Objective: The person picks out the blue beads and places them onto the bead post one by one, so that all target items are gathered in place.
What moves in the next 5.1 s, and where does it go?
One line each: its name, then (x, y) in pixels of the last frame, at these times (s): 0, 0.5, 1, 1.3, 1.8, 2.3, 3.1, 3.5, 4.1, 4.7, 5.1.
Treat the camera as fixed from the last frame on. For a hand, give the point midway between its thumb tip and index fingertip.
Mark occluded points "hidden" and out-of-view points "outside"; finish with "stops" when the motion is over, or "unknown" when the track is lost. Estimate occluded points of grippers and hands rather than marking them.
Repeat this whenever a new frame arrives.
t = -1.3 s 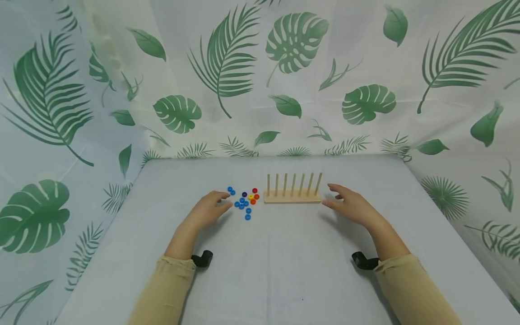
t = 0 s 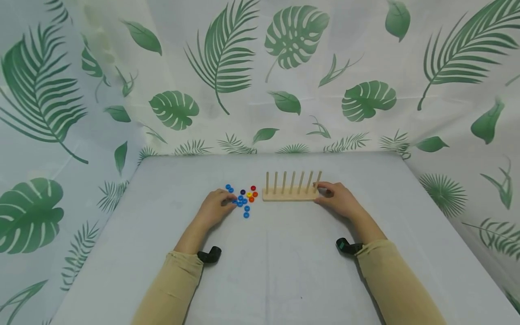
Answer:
blue bead: (235, 201) (237, 197) (250, 180) (258, 173) (267, 171) (268, 176) (267, 188) stops
left hand: (245, 201) (246, 196) (260, 180) (269, 173) (277, 171) (278, 176) (277, 188) (278, 191) (274, 189) (269, 206) (266, 196)

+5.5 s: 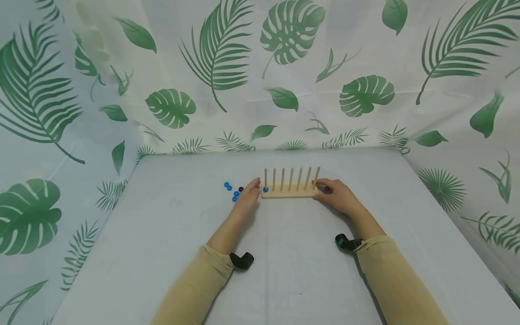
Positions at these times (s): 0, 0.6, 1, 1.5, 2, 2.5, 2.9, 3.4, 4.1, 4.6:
blue bead: (229, 188) (229, 188) (224, 188) (224, 188) (225, 188) (224, 187) (222, 187) (223, 188) (222, 183) (236, 174)
dark purple bead: (241, 189) (238, 189) (229, 186) stops
left hand: (268, 182) (266, 177) (259, 174) (241, 171) (232, 184) (232, 187) (232, 189) (232, 190) (233, 183) (247, 176)

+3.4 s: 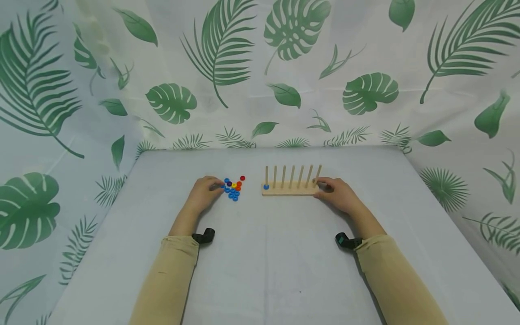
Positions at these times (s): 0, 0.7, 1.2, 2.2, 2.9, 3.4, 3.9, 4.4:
blue bead: (223, 185) (223, 180) (237, 171) (264, 166) (267, 168) (268, 177) (267, 182) (267, 184)
left hand: (233, 187) (233, 180) (247, 173) (274, 165) (277, 167) (276, 175) (276, 180) (276, 183)

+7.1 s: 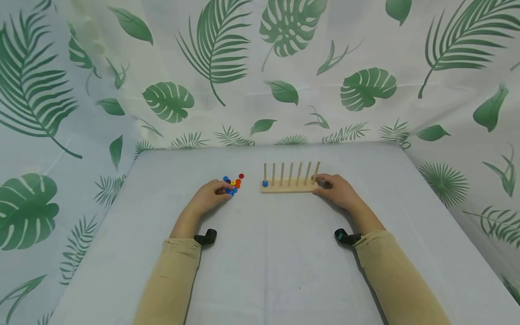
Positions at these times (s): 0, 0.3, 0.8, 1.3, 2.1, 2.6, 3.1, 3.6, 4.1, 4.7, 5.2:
blue bead: (228, 191) (228, 191) (228, 189) (224, 184) (226, 180) (241, 172) (253, 163) (262, 161) (266, 165) (266, 175) (266, 179)
left hand: (242, 192) (242, 193) (240, 191) (233, 185) (236, 180) (251, 171) (264, 163) (273, 162) (277, 164) (275, 176) (275, 179)

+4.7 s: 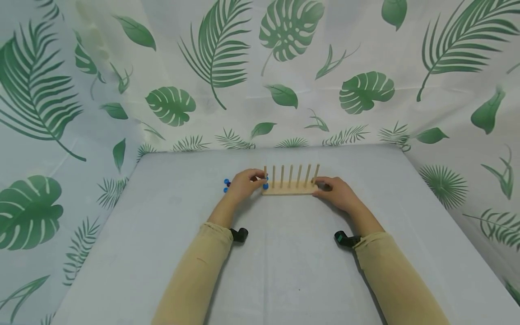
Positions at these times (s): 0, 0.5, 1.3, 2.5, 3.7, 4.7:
left hand: (275, 178) (275, 181) (272, 178) (233, 184) (235, 189) (235, 189)

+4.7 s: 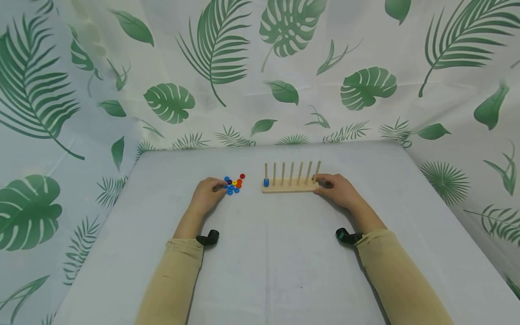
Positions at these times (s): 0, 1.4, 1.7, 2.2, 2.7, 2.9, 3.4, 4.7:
blue bead: (226, 186) (230, 180) (237, 175) (246, 168) (259, 160) (262, 161) (265, 162) (266, 178)
left hand: (236, 187) (239, 179) (248, 176) (257, 168) (270, 162) (272, 161) (275, 162) (275, 177)

